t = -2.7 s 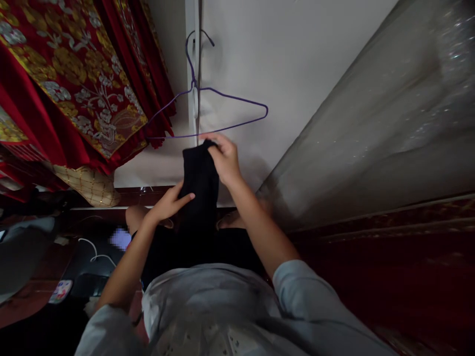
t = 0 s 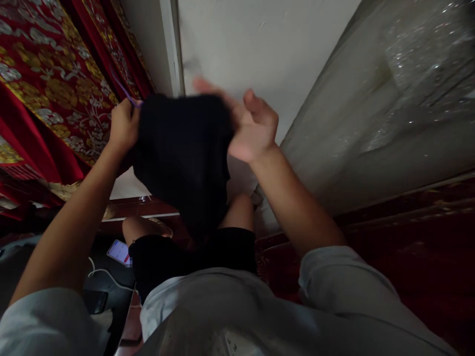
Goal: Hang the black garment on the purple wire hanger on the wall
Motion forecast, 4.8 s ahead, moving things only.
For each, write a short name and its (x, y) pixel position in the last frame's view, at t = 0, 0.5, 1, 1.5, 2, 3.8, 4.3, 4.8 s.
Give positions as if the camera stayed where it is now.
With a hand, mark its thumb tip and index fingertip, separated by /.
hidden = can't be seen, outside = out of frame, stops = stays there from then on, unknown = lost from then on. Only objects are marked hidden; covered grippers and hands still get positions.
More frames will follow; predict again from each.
black garment: (184, 158) (170, 222) (175, 179) (179, 177) (179, 170) (183, 169) (193, 167) (197, 175)
purple wire hanger: (136, 103) (170, 158) (194, 110) (181, 102) (189, 101) (191, 105) stops
left hand: (148, 102)/(144, 113) (186, 145)/(202, 151) unknown
right hand: (245, 79)/(197, 109) (183, 174)/(186, 144) (215, 155)/(221, 120) (212, 142)/(210, 105) (229, 114)/(230, 102) (195, 198)/(197, 207) (195, 128)/(196, 139) (193, 124)/(196, 139)

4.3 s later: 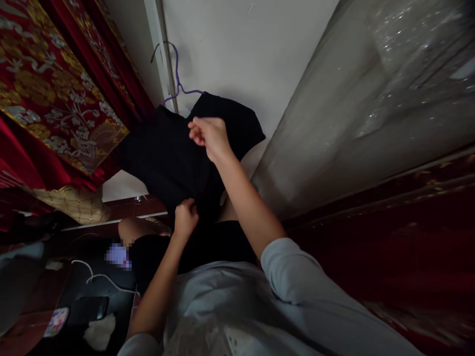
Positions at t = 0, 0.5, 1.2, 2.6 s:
black garment: (187, 163) (192, 170) (195, 161) (196, 175)
left hand: (194, 206)/(198, 205) (186, 123)/(186, 125) unknown
right hand: (187, 121)/(188, 133) (184, 117)/(188, 132) (200, 173)/(198, 179) (216, 131)/(233, 139)

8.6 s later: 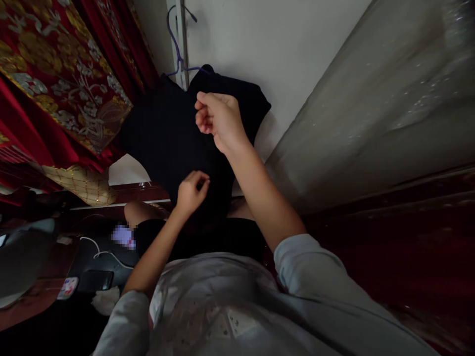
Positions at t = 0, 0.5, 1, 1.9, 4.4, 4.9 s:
black garment: (189, 138) (192, 153) (186, 143) (198, 176) (205, 137) (169, 189)
purple wire hanger: (181, 68) (181, 68) (181, 68) (181, 68) (178, 60) (124, 126)
left hand: (206, 179)/(207, 178) (189, 81)/(189, 90) (134, 167)/(141, 163) (188, 195)/(188, 191) (145, 107)/(149, 94) (138, 125)/(129, 124)
right hand: (192, 80)/(196, 108) (193, 96)/(196, 117) (192, 167)/(196, 177) (190, 140)/(195, 143) (288, 49)/(245, 87) (182, 154)/(176, 118)

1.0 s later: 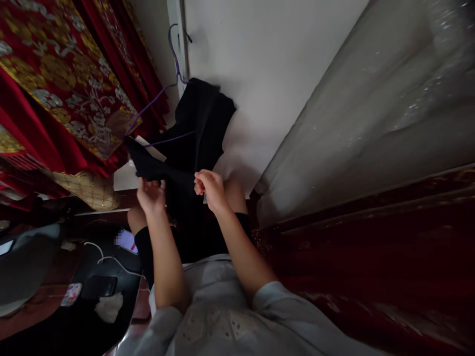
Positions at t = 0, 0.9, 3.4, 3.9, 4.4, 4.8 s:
black garment: (189, 148) (201, 180) (207, 142) (173, 192) (168, 177) (181, 145)
purple wire hanger: (179, 83) (179, 83) (183, 72) (131, 133) (186, 103) (184, 50)
left hand: (139, 171)/(146, 168) (191, 199)/(191, 194) (150, 115)/(155, 102) (143, 131)/(135, 131) (164, 147)/(167, 147) (155, 162)/(151, 157)
right hand: (195, 171)/(199, 181) (193, 145)/(198, 148) (284, 61)/(245, 95) (185, 159)/(180, 124) (219, 140)/(227, 113) (218, 111)/(238, 67)

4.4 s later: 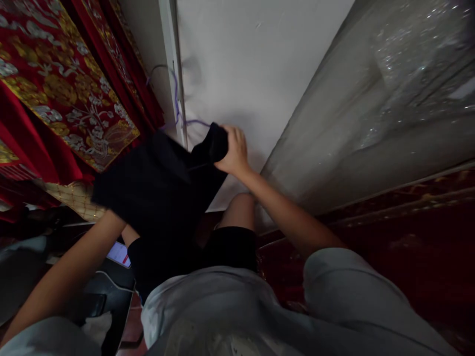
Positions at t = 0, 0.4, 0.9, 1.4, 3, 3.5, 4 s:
black garment: (163, 188) (176, 158) (180, 165) (196, 163) (182, 153) (179, 200) (194, 206)
purple wire hanger: (180, 122) (178, 77) (185, 102) stops
left hand: (160, 160)/(163, 160) (151, 174)/(147, 168) (166, 198)/(161, 196) (194, 208)/(196, 205) (101, 128)/(123, 130) (144, 189)/(149, 194) (177, 198)/(183, 202)
right hand: (211, 153)/(218, 129) (210, 127)/(226, 91) (191, 190)/(194, 196) (188, 194)/(193, 209) (191, 172)/(192, 182) (189, 200)/(191, 195) (196, 179)/(186, 174)

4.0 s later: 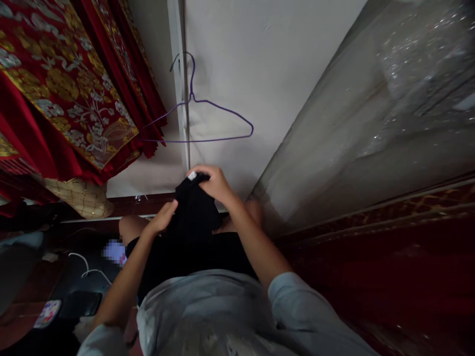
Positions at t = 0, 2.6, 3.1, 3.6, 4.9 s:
black garment: (194, 208) (209, 144) (166, 176) (189, 157) (190, 158)
purple wire hanger: (192, 102) (213, 67) (148, 139) (188, 100) (181, 103)
left hand: (177, 199)/(183, 204) (163, 89)/(164, 89) (151, 141)/(148, 147) (190, 96)/(190, 106) (204, 212)/(204, 214)
right hand: (197, 181)/(187, 176) (271, 115)/(265, 131) (213, 194)/(209, 202) (200, 180)/(196, 194) (199, 177)/(197, 186)

